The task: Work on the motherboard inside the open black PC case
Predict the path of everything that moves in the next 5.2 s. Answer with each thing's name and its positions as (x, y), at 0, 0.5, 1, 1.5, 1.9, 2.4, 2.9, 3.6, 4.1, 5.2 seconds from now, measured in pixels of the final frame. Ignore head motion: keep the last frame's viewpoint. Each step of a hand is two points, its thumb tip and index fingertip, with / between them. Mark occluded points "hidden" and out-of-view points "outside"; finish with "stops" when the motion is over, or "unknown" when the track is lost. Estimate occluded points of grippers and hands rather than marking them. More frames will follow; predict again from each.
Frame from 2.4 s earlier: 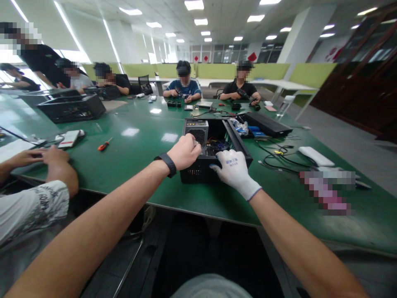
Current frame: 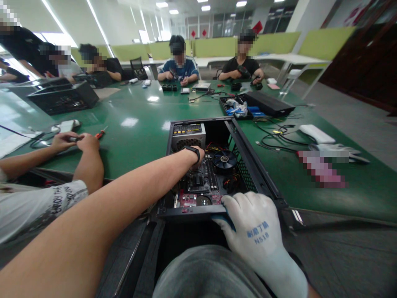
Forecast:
open black PC case: (213, 170) (213, 169) (213, 170) (213, 170) (213, 170) (213, 169) (210, 151) (201, 112) (207, 131) (215, 170)
left hand: (194, 173)/(196, 162) (195, 174)/(197, 162) (194, 175)/(196, 162) (195, 176)/(197, 162) (197, 176)/(198, 167) (203, 173)/(200, 163) (202, 119)/(198, 127) (181, 139)/(177, 144) (185, 133)/(185, 122) (191, 171)/(195, 163)
right hand: (219, 215)/(225, 204) (220, 214)/(225, 205) (220, 215)/(225, 205) (220, 214)/(225, 204) (220, 216)/(225, 204) (220, 215)/(225, 205) (213, 173)/(222, 165) (204, 119)/(207, 112) (204, 145)/(213, 140) (219, 215)/(225, 205)

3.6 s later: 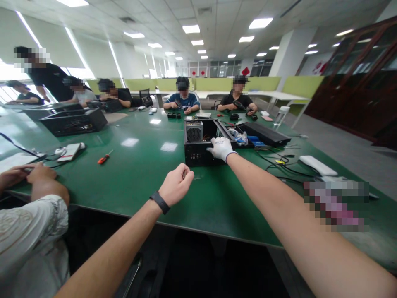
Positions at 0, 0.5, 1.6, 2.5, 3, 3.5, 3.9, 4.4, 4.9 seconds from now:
open black PC case: (207, 142) (215, 162) (228, 208) (226, 208) (225, 208) (225, 208) (226, 208) (226, 207) (215, 161)
left hand: (191, 173)/(187, 177) (197, 167)/(196, 156) (198, 205)/(201, 194) (205, 208)/(203, 194) (200, 207)/(202, 193) (201, 209)/(203, 194) (203, 209)/(202, 198) (219, 190)/(212, 184) (204, 151)/(200, 159)
right hand: (210, 149)/(212, 142) (212, 177)/(220, 172) (237, 269)/(243, 255) (238, 269)/(245, 255) (238, 269)/(245, 255) (238, 268)/(244, 253) (239, 268)/(245, 253) (238, 263)/(245, 251) (217, 172)/(224, 166)

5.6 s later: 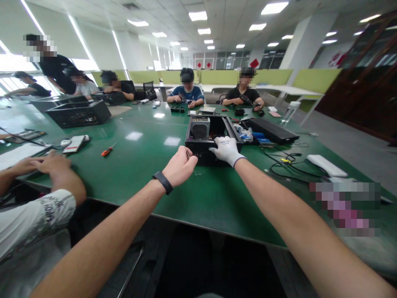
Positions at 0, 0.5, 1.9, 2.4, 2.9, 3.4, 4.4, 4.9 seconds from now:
open black PC case: (212, 141) (221, 177) (228, 207) stops
left hand: (194, 156)/(191, 156) (217, 168)/(212, 164) (202, 204)/(205, 189) stops
right hand: (212, 149)/(216, 143) (223, 202)/(230, 194) (236, 268)/(243, 257) stops

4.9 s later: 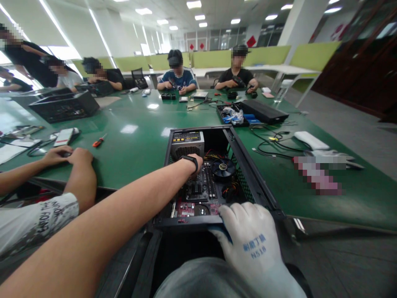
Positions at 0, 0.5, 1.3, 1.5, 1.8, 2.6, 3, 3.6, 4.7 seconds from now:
open black PC case: (210, 179) (211, 178) (210, 170) (210, 155) (207, 131) (207, 129) (210, 159) (212, 176) (212, 177)
left hand: (192, 182)/(196, 170) (192, 182)/(195, 170) (210, 149)/(204, 152) (203, 123)/(198, 132) (190, 122)/(187, 127) (190, 126)/(187, 128) (205, 151)/(202, 146) (195, 180)/(196, 172) (194, 181)/(196, 169)
right hand: (216, 227)/(221, 216) (218, 225)/(222, 216) (216, 208)/(222, 201) (213, 175)/(220, 168) (207, 140)/(214, 135) (205, 139)/(212, 135) (213, 188)/(220, 180) (218, 222)/(224, 215) (218, 223)/(224, 215)

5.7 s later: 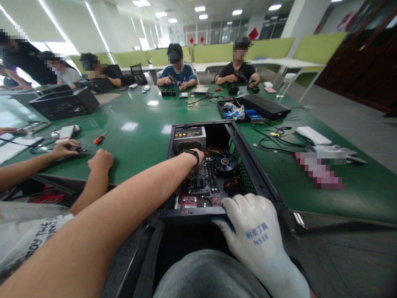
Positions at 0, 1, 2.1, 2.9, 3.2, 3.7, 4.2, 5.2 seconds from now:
open black PC case: (213, 172) (214, 172) (201, 118) (208, 128) (210, 151) (216, 173) stops
left hand: (196, 176)/(197, 164) (197, 176)/(198, 169) (187, 119)/(183, 128) (188, 132)/(187, 124) (202, 144)/(201, 139) (199, 174)/(199, 165) (197, 175)/(199, 165) (196, 176)/(199, 164)
right hand: (220, 216)/(225, 208) (220, 216)/(225, 208) (207, 126)/(210, 119) (205, 139)/(213, 135) (214, 175)/(221, 170) (220, 219)/(226, 212) stops

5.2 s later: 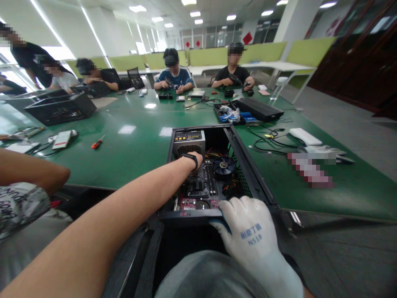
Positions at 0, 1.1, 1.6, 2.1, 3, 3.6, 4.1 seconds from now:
open black PC case: (212, 175) (212, 174) (212, 174) (211, 174) (198, 121) (203, 131) (208, 165)
left hand: (193, 179)/(196, 167) (192, 180)/(196, 166) (198, 178)/(196, 167) (212, 152)/(204, 155) (182, 127)/(183, 131) (181, 129)/(182, 124) (200, 160)/(201, 154)
right hand: (218, 220)/(223, 212) (216, 218)/(223, 211) (216, 218)/(223, 212) (217, 216)/(223, 208) (201, 127)/(204, 120) (200, 142)/(207, 136) (212, 198)/(218, 191)

